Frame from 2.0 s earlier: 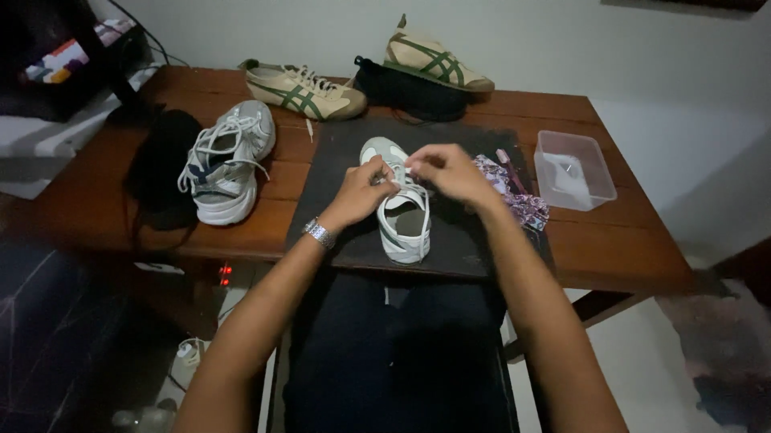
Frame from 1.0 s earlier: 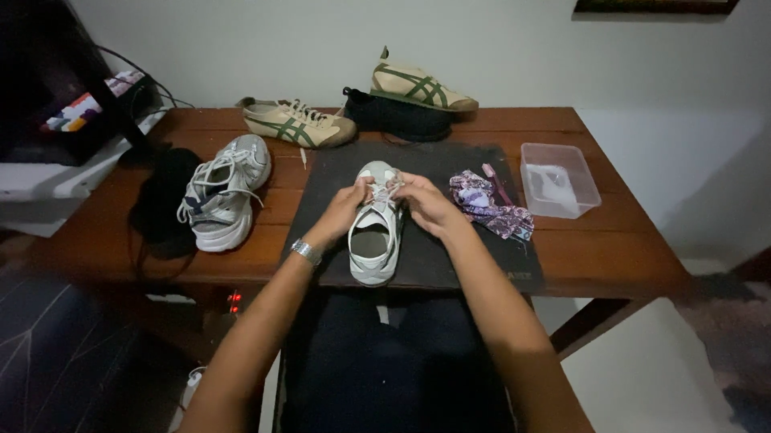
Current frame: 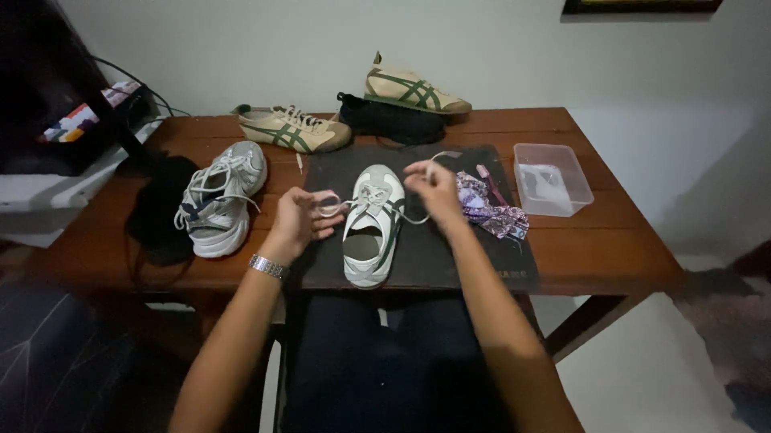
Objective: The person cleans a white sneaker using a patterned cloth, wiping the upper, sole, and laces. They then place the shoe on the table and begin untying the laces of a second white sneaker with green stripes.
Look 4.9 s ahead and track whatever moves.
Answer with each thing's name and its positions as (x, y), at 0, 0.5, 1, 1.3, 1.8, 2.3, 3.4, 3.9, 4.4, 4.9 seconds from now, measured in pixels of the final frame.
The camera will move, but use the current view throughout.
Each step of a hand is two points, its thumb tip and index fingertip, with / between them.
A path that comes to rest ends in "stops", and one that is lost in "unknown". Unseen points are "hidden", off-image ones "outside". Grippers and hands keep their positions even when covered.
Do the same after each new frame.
left hand: (311, 195)/(333, 195) (363, 197)/(365, 195) (362, 206)/(363, 203) (361, 203)/(363, 198) (355, 197)/(360, 191) (368, 194)/(370, 199) (367, 197)/(363, 193) (358, 203)/(364, 195) (365, 203)/(367, 198) (365, 199)/(366, 195)
right hand: (405, 181)/(407, 168) (388, 195)/(389, 186) (376, 207)/(379, 207) (376, 206)/(382, 206) (378, 202)/(384, 204) (382, 203)/(385, 202) (379, 189)/(389, 190) (383, 199)/(374, 190) (379, 197)/(378, 195) (377, 192)/(385, 197)

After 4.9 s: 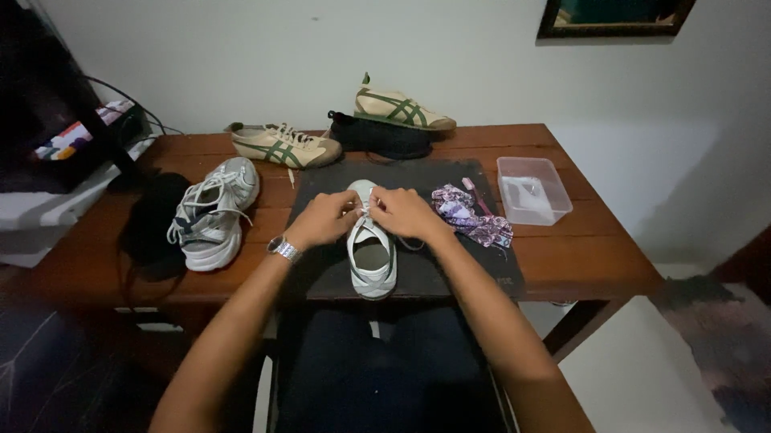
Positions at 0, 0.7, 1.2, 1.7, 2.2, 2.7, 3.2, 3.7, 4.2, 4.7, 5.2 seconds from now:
left hand: (358, 213)/(359, 209) (351, 200)/(353, 208) (324, 185)/(327, 215) (294, 197)/(315, 223) (354, 219)/(360, 206) (355, 218)/(347, 215) (333, 212)/(328, 212) (280, 206)/(279, 207) (357, 217)/(363, 202) (367, 217)/(365, 215) (352, 217)/(362, 213)
right hand: (369, 206)/(377, 211) (382, 206)/(380, 209) (410, 180)/(396, 203) (434, 169)/(408, 205) (378, 212)/(365, 201) (374, 212)/(376, 211) (387, 203)/(386, 201) (364, 235)/(375, 211) (381, 201)/(372, 199) (368, 217)/(370, 216) (373, 209)/(381, 214)

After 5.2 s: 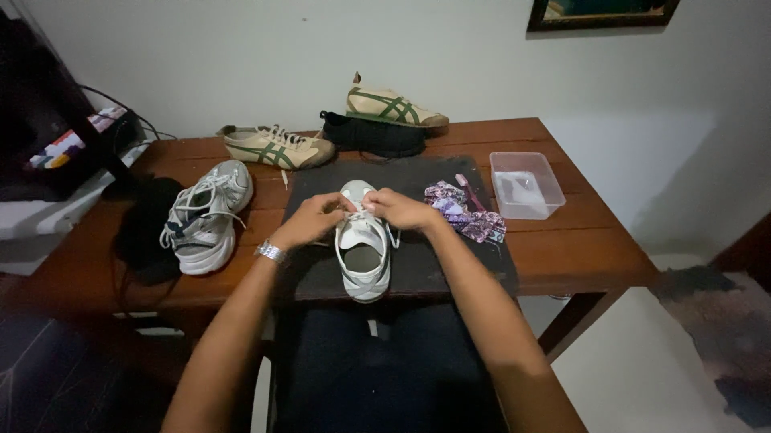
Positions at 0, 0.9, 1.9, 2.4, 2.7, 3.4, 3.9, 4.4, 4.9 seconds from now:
left hand: (343, 215)/(353, 211) (343, 207)/(341, 211) (332, 198)/(335, 211) (305, 212)/(288, 203) (337, 206)/(345, 195) (345, 214)/(337, 209) (326, 213)/(324, 214) (315, 208)/(310, 207) (358, 226)/(347, 199)
right hand: (365, 207)/(374, 212) (380, 202)/(380, 200) (397, 171)/(396, 200) (398, 207)/(412, 185) (398, 216)/(373, 178) (362, 208)/(359, 206) (387, 195)/(378, 201) (378, 206)/(379, 202) (393, 193)/(389, 194)

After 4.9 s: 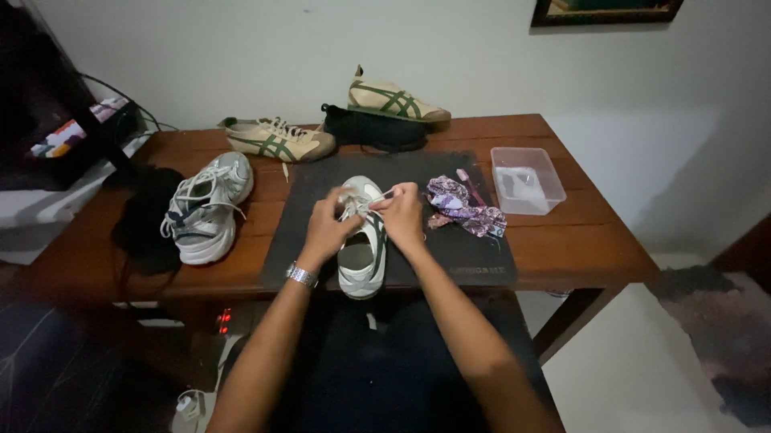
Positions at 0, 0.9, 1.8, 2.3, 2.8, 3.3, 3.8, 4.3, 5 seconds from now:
left hand: (362, 220)/(351, 193) (359, 208)/(358, 204) (340, 191)/(339, 197) (347, 196)/(343, 204) (344, 199)/(338, 212) (344, 207)/(333, 223) (291, 188)/(318, 206) (329, 203)/(334, 174) (324, 203)/(328, 204)
right hand: (398, 188)/(393, 189) (370, 203)/(364, 204) (369, 201)/(376, 198) (368, 202)/(368, 200) (376, 210)/(380, 207) (395, 160)/(387, 206) (438, 160)/(408, 199) (386, 201)/(381, 166) (388, 189)/(384, 193)

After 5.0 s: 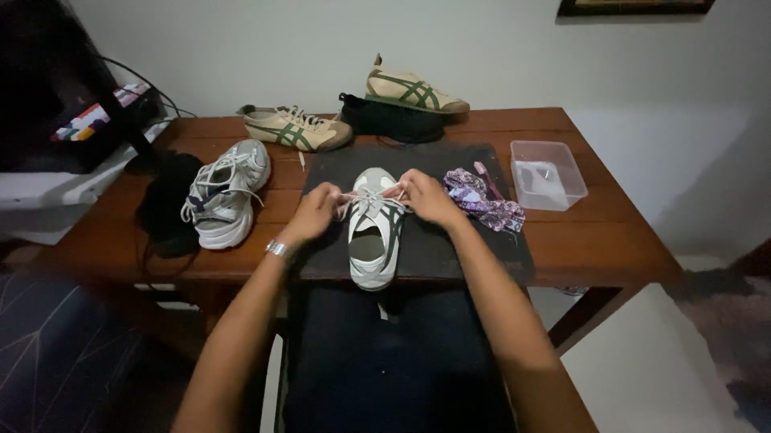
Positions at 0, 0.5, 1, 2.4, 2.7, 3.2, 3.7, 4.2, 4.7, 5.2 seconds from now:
left hand: (338, 195)/(341, 195) (359, 196)/(342, 173) (363, 200)/(359, 201) (362, 182)/(360, 188) (343, 179)/(347, 186) (276, 172)/(278, 172) (342, 174)/(321, 173) (373, 212)/(368, 207) (369, 204)/(360, 201) (363, 204)/(367, 200)
right hand: (402, 182)/(398, 186) (400, 185)/(397, 189) (385, 190)/(395, 200) (370, 231)/(369, 204) (373, 231)/(371, 213) (378, 229)/(375, 213) (379, 213)/(380, 186) (375, 231)/(377, 202) (376, 213)/(382, 207) (386, 204)/(382, 197)

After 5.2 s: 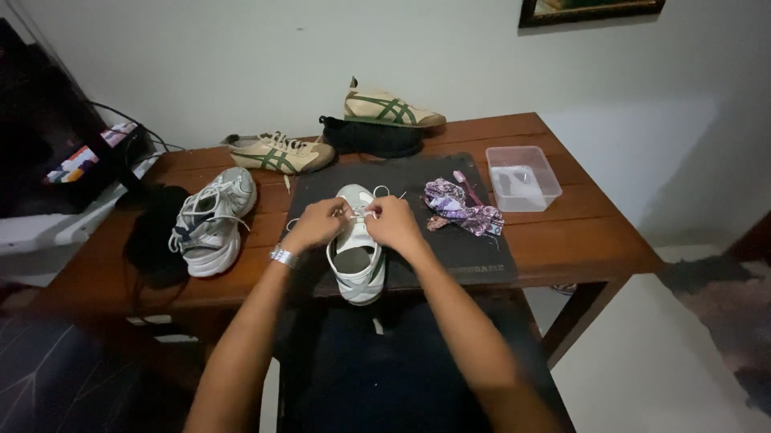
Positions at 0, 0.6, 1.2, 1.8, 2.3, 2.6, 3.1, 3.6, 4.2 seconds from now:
white sneaker with green stripes: (357, 243) (359, 246) (362, 246) (341, 253) stops
left hand: (345, 219)/(350, 216) (318, 212)/(300, 196) (346, 212)/(348, 211) (338, 213)/(339, 217) (339, 209)/(341, 215) (333, 203)/(340, 212) (294, 189)/(310, 219) (259, 198)/(298, 212) (333, 217)/(338, 203)
right hand: (368, 217)/(364, 212) (368, 201)/(366, 207) (365, 212)/(361, 210) (364, 210)/(363, 206) (361, 207)/(366, 210) (361, 200)/(366, 213) (385, 169)/(374, 197) (424, 165)/(393, 195) (380, 223)/(349, 173)

